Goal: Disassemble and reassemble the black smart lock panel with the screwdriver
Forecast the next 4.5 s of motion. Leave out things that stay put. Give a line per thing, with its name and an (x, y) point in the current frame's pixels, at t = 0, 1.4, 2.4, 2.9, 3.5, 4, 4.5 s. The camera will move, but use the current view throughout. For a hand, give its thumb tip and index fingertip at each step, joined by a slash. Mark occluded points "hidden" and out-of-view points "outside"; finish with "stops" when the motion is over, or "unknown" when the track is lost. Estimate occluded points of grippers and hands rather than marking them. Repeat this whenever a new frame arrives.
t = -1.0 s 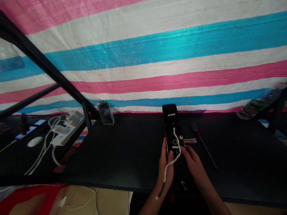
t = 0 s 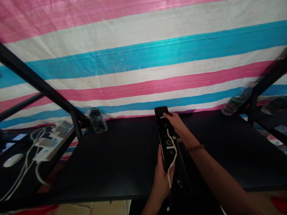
screwdriver with purple and red handle: hidden (197, 141) (215, 144) (210, 145) (201, 149) (197, 153) (220, 166)
left hand: (173, 160)/(160, 144) (140, 157)/(143, 153) (159, 153)/(160, 153) (164, 158)/(165, 157) (170, 167)/(174, 168) (173, 166)/(174, 166) (167, 152)/(166, 152)
right hand: (163, 113)/(163, 116) (188, 130)/(190, 131) (209, 143)/(208, 141) (205, 145)/(203, 143) (195, 149)/(194, 151) (193, 154)/(193, 153) (206, 159)/(201, 158)

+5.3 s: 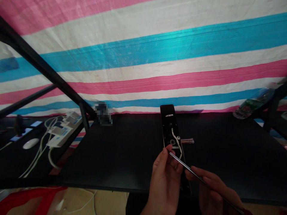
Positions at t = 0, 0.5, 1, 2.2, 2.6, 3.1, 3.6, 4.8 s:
screwdriver with purple and red handle: (220, 194) (216, 197) (212, 199) (196, 96) (187, 91) (182, 86) (179, 88) (182, 87)
left hand: (167, 149)/(168, 147) (167, 146)/(169, 146) (168, 148)/(171, 147) (169, 158)/(166, 145) stops

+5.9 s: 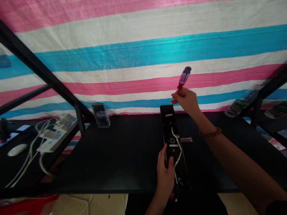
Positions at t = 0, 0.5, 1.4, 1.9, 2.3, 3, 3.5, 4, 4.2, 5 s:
screwdriver with purple and red handle: (179, 88) (180, 90) (182, 89) (183, 89) (188, 91) (178, 106) (175, 112) (178, 111) (201, 116) (211, 138)
left hand: (170, 156)/(166, 146) (170, 156)/(166, 146) (170, 157)/(167, 146) (170, 157)/(167, 146) (170, 156)/(167, 146) (170, 157)/(167, 146) (170, 157)/(167, 147) (170, 158)/(167, 147) (156, 154)/(154, 144) (149, 148)/(152, 148)
right hand: (171, 94)/(175, 95) (171, 95)/(176, 97) (171, 94)/(178, 97) (175, 95)/(176, 97) (175, 95)/(179, 99) (177, 106)/(172, 105) (175, 112)/(171, 106) (176, 112)/(172, 110) (194, 116)/(191, 120) unknown

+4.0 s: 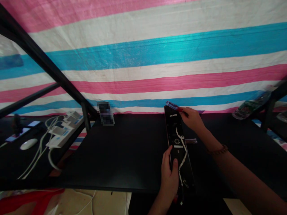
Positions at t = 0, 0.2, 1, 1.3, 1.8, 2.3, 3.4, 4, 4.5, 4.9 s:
screwdriver with purple and red handle: (183, 111) (208, 118) (219, 140) (225, 152) (222, 153) (214, 152) (199, 159) (209, 137) (182, 135) (179, 135)
left hand: (174, 159)/(171, 147) (160, 154)/(158, 144) (152, 148)/(155, 148) (166, 151)/(168, 150) (171, 158)/(173, 157) (173, 160)/(174, 160) (187, 181)/(188, 172) (173, 151)/(168, 143) (172, 154)/(168, 144) (173, 158)/(169, 145)
right hand: (181, 112)/(177, 110) (201, 117)/(197, 121) unknown

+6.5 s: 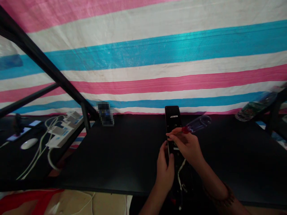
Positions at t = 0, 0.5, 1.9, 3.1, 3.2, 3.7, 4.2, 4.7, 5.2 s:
screwdriver with purple and red handle: (184, 130) (183, 128) (179, 130) (182, 132) (182, 132) (176, 134) (175, 135) (179, 131) (178, 133)
left hand: (170, 152)/(168, 141) (168, 134)/(171, 133) stops

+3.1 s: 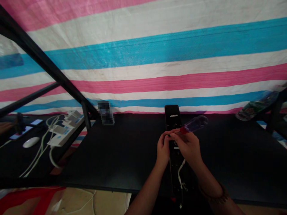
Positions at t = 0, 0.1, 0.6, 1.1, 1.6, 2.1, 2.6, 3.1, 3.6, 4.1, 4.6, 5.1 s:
screwdriver with purple and red handle: (183, 131) (182, 131) (176, 133) (176, 134) (179, 131) (178, 133) (178, 133) (179, 131) (178, 132) (180, 132) (179, 132) (182, 136)

